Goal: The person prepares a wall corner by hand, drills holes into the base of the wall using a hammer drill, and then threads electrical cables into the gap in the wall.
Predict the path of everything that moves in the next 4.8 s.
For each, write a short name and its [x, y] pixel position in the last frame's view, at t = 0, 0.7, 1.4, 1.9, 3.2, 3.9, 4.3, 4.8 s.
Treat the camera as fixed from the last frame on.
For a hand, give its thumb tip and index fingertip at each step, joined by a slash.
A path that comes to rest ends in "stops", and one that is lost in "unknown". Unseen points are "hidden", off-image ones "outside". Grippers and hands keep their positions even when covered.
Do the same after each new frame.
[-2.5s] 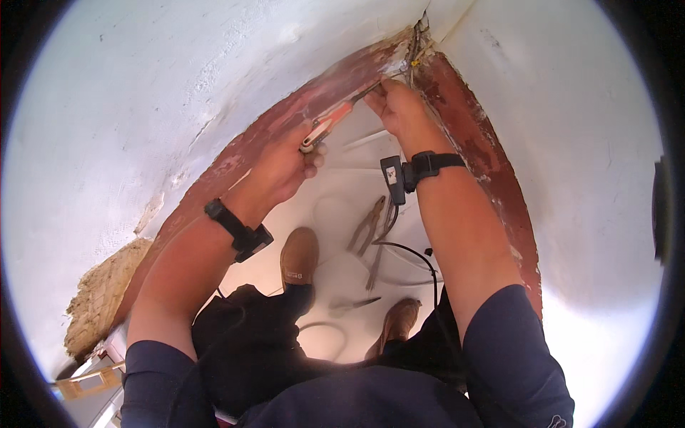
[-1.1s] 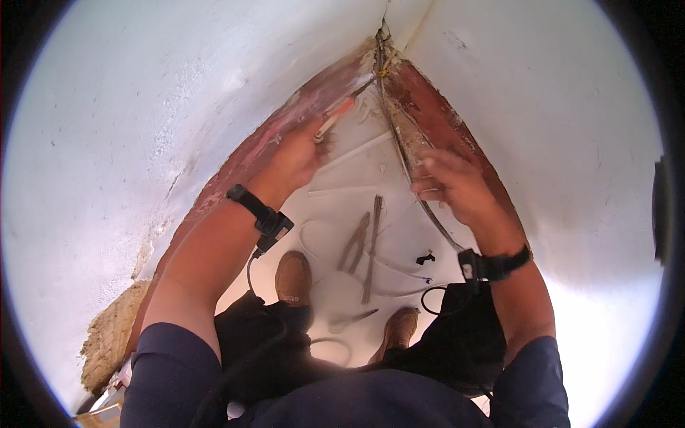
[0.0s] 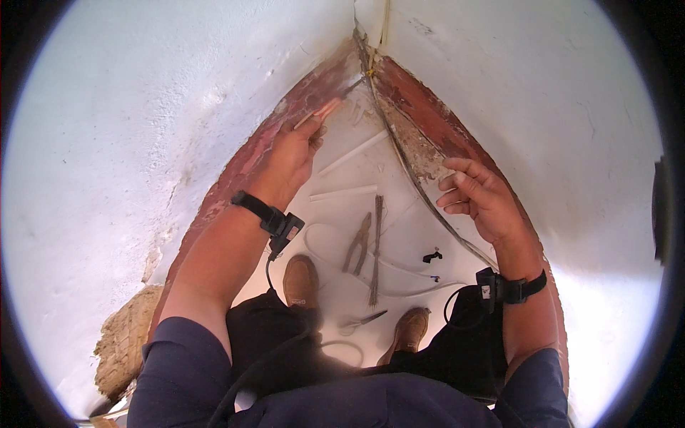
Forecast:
left hand: [307, 111]/[314, 116] [306, 111]/[318, 117] [308, 112]/[316, 116] [314, 117]/[320, 121] [315, 116]/[317, 115] [318, 120]/[327, 128] [321, 117]/[323, 119] [320, 120]/[329, 127]
right hand: [460, 171]/[446, 164] [462, 170]/[448, 164] [459, 169]/[445, 163] [451, 168]/[437, 163] [339, 97]/[330, 103] stops

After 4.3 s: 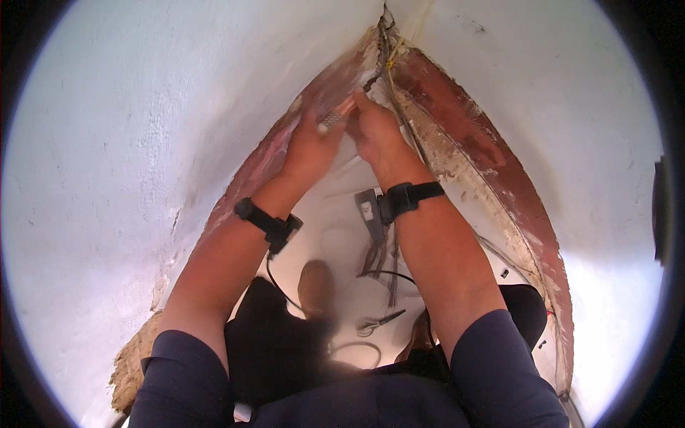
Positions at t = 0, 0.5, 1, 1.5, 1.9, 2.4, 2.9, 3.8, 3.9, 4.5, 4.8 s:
left hand: [339, 115]/[341, 117] [339, 119]/[347, 126] [342, 124]/[340, 125] [345, 120]/[333, 109] [340, 116]/[345, 128] [342, 118]/[338, 117] [339, 122]/[339, 121] [346, 110]/[338, 114] [350, 110]/[335, 109] [345, 118]/[349, 123] [351, 116]/[340, 98]

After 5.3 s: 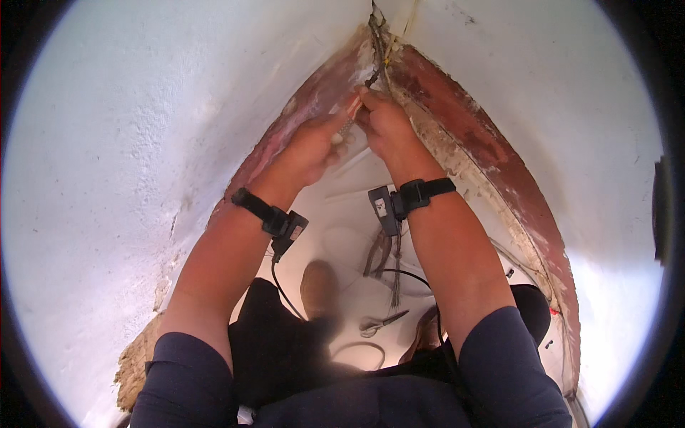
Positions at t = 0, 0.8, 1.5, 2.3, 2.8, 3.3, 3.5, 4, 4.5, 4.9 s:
orange-handled pliers: [354, 107] [347, 97] [351, 104] [341, 99] [364, 100] [353, 94] [377, 95] [354, 96] [364, 106] [346, 132]
gray electrical cable bundle: [392, 96] [392, 96] [392, 96] [415, 118] [435, 124] [429, 123] [454, 127] [436, 127] [417, 132] [411, 142]
left hand: [345, 110]/[350, 122] [345, 105]/[331, 91] [348, 115]/[343, 118] [337, 106]/[339, 113] [360, 102]/[366, 112] [351, 105]/[345, 88] [381, 103]/[373, 106] [354, 102]/[346, 99] [365, 121]/[352, 110] [347, 145]/[338, 135]
right hand: [361, 84]/[356, 89] [353, 86]/[345, 91] [357, 86]/[348, 88] [367, 73]/[366, 63] [385, 72]/[382, 61] [381, 73]/[374, 63] [402, 74]/[397, 65] [377, 74]/[375, 66] [416, 112]/[421, 98] [415, 141]/[414, 132]

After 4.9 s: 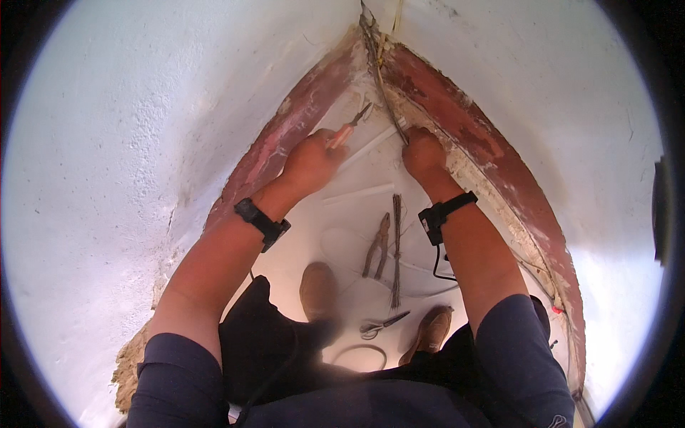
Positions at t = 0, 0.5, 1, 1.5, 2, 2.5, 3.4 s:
orange-handled pliers: [342, 134] [336, 134] [345, 131] [351, 135] [371, 114] [382, 106] [343, 260]
gray electrical cable bundle: [407, 143] [393, 147] [401, 143] [439, 137] [450, 142] [453, 145] [498, 185]
left hand: [343, 146]/[334, 138] [337, 148]/[327, 137] [348, 144]/[337, 132] [352, 149]/[341, 137] [371, 122]/[361, 117] [384, 106]/[374, 112] [345, 280]/[329, 255]
right hand: [411, 143]/[411, 134] [403, 149]/[396, 141] [410, 144]/[405, 136] [444, 146]/[451, 142] [441, 160]/[455, 140] [437, 163]/[447, 141] [397, 288]/[391, 269]

